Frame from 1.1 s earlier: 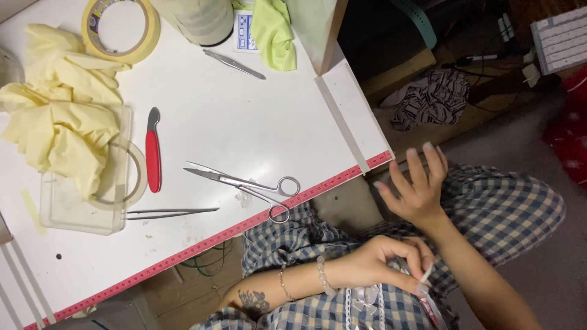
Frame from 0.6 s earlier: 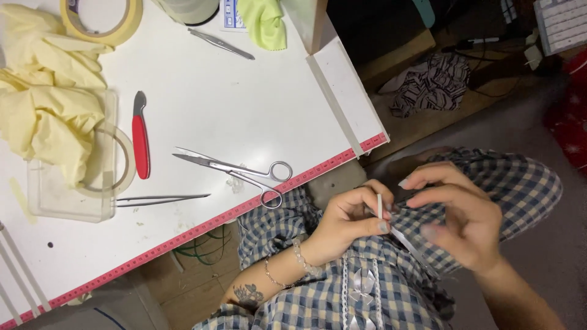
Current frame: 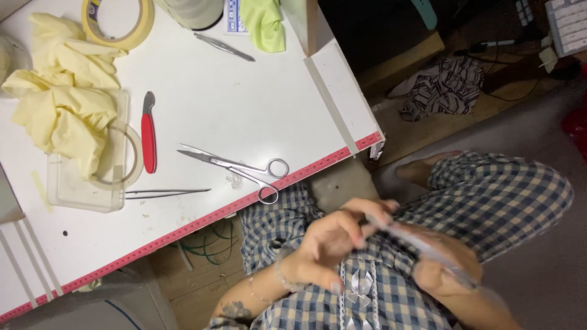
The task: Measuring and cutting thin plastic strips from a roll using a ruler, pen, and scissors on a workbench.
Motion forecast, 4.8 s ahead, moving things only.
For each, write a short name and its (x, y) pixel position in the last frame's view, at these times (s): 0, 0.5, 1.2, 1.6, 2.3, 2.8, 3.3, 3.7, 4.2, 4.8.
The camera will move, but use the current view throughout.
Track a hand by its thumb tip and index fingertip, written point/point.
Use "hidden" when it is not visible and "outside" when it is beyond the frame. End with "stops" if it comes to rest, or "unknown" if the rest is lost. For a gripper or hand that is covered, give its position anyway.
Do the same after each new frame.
thin tape roll in clear wrapping: (427, 251) (417, 266) (418, 198) (449, 219) (414, 152) (427, 172) (360, 194) (373, 196) (390, 199) (411, 202)
left hand: (348, 276)/(362, 241) (362, 216)/(365, 207) (389, 119)/(397, 109) (388, 40)/(382, 44) (312, 61)/(332, 49) (346, 48)/(353, 35) (352, 153)/(346, 150) (356, 178)/(361, 179) (376, 252)/(378, 229) (376, 205)/(382, 195)
right hand: (432, 268)/(414, 246) (408, 251)/(410, 240) (418, 213)/(420, 204) (434, 213)/(435, 196) (409, 175)/(412, 165) (422, 192)/(425, 187) (371, 210)/(379, 202) (399, 210)/(400, 199) (378, 214)/(384, 209) (438, 220)/(431, 218)

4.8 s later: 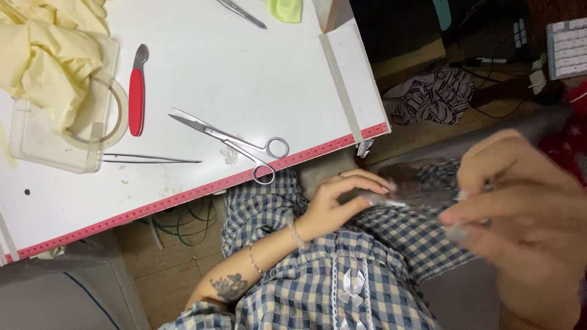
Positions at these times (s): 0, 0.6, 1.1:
thin tape roll in clear wrapping: (415, 197) (409, 202) (409, 214)
left hand: (373, 199)/(381, 189) (402, 206)/(410, 205) (403, 206)/(412, 209)
right hand: (449, 215)/(443, 212) (377, 73)/(382, 68) (356, 38)/(361, 29)

